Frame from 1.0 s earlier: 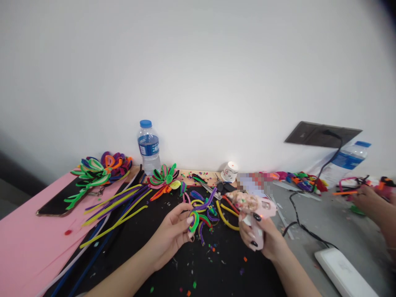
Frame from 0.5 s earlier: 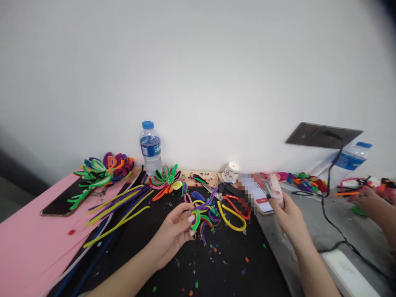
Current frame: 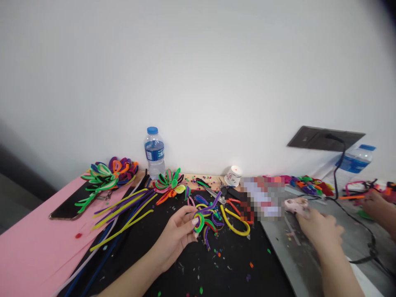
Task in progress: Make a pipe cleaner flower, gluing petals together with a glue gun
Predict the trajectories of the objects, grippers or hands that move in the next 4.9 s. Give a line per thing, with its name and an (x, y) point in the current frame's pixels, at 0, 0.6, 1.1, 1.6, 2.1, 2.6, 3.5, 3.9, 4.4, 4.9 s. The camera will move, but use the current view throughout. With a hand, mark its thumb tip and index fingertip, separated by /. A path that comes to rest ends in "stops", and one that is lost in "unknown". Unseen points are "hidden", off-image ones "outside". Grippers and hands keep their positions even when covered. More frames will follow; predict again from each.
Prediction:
pink hot glue gun: (299, 207) (327, 225) stops
right hand: (298, 207)/(302, 207) (221, 203)/(218, 203) (219, 211)/(221, 214) (216, 213)/(218, 216) (213, 216)/(215, 219) (210, 220)/(212, 223) stops

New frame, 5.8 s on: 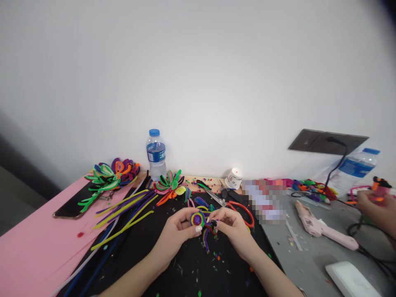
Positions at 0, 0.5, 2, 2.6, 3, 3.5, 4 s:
green, yellow and purple pipe cleaner petal: (199, 219) (198, 220) (197, 222) (199, 223) (201, 227) (202, 235) (203, 232)
left hand: (198, 225)/(197, 211) (198, 227)/(197, 211) (198, 226)/(195, 209) (197, 220)/(197, 213) (198, 223)/(198, 219) (202, 231)/(200, 228) (202, 230)/(200, 224)

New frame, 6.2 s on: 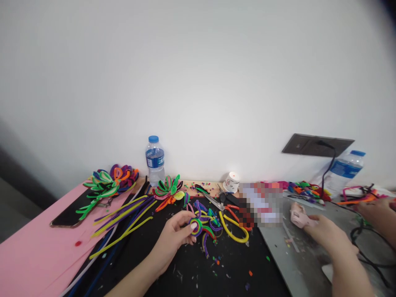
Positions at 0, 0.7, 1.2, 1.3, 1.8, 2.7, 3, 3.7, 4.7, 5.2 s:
pink hot glue gun: (300, 217) (234, 224) (233, 223) (233, 224) (233, 224) (234, 225) (234, 224) (234, 224) (237, 222) (238, 221)
green, yellow and purple pipe cleaner petal: (197, 225) (198, 228) (198, 229) (198, 230) (197, 227) (197, 227) (197, 228) (199, 231) stops
left hand: (193, 221)/(192, 216) (195, 225)/(194, 220) (196, 226)/(194, 221) (195, 226)/(194, 221) (194, 225)/(193, 220) (194, 224)/(193, 218) (194, 225)/(193, 218) (196, 228)/(195, 222) stops
right hand: (298, 217)/(302, 215) (225, 233)/(224, 232) (224, 233)/(226, 236) (224, 234)/(226, 236) (224, 234)/(228, 239) (225, 236)/(228, 239) (225, 237)/(228, 238) (225, 237)/(226, 238) (226, 227)/(229, 237) (228, 226)/(229, 234)

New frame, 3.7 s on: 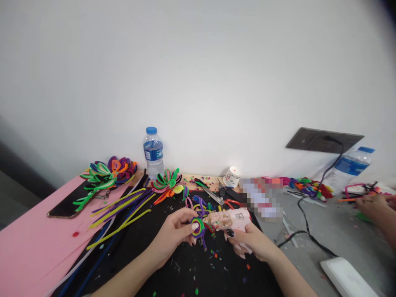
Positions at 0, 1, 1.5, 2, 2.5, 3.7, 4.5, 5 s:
right hand: (225, 232)/(226, 232) (226, 222)/(228, 232) (228, 222)/(229, 229) (226, 231)/(225, 233) (225, 231)/(226, 233) (227, 228)/(226, 232) (227, 225)/(228, 233) (228, 224)/(230, 232)

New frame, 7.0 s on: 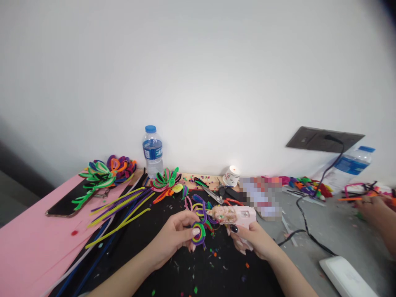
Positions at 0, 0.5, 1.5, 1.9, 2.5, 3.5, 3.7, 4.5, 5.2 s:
pink hot glue gun: (239, 217) (240, 216) (240, 217) (239, 218) (237, 220) (237, 221) (237, 221) (237, 223) (249, 210)
left hand: (197, 229)/(195, 222) (198, 230)/(196, 223) (196, 228)/(195, 221) (195, 226)/(194, 219) (195, 223)/(194, 218) (195, 224)/(194, 218) (194, 224)/(194, 217) (193, 220)/(192, 214) (192, 220)/(191, 213)
right hand: (228, 224)/(231, 233) (228, 222)/(230, 231) (228, 224)/(230, 232) (229, 227)/(229, 233) (226, 231)/(228, 235) (226, 232)/(230, 237) (226, 232)/(229, 237) (227, 235)/(229, 239) (241, 213)/(235, 217)

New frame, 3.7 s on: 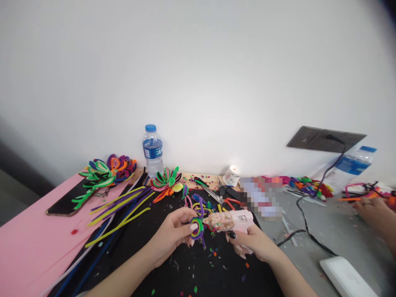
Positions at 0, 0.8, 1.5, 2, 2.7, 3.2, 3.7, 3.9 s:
pink hot glue gun: (236, 221) (236, 223) (249, 211) (277, 193) (288, 208) (294, 214) stops
green, yellow and purple pipe cleaner petal: (197, 226) (196, 224) (195, 223) (196, 224) (198, 232) (199, 239) (199, 233) (198, 230)
left hand: (194, 224)/(193, 217) (192, 220)/(192, 214) (192, 220)/(191, 213) (192, 220)/(191, 214) (196, 230)/(195, 223) (198, 238)/(197, 231) (197, 231)/(197, 224) (197, 228)/(196, 222)
right hand: (226, 232)/(229, 236) (226, 235)/(229, 239) (240, 213)/(235, 217) (271, 201)/(272, 196) (287, 198)/(284, 192) (208, 205)/(207, 213) (211, 207)/(213, 210) (211, 206)/(214, 212)

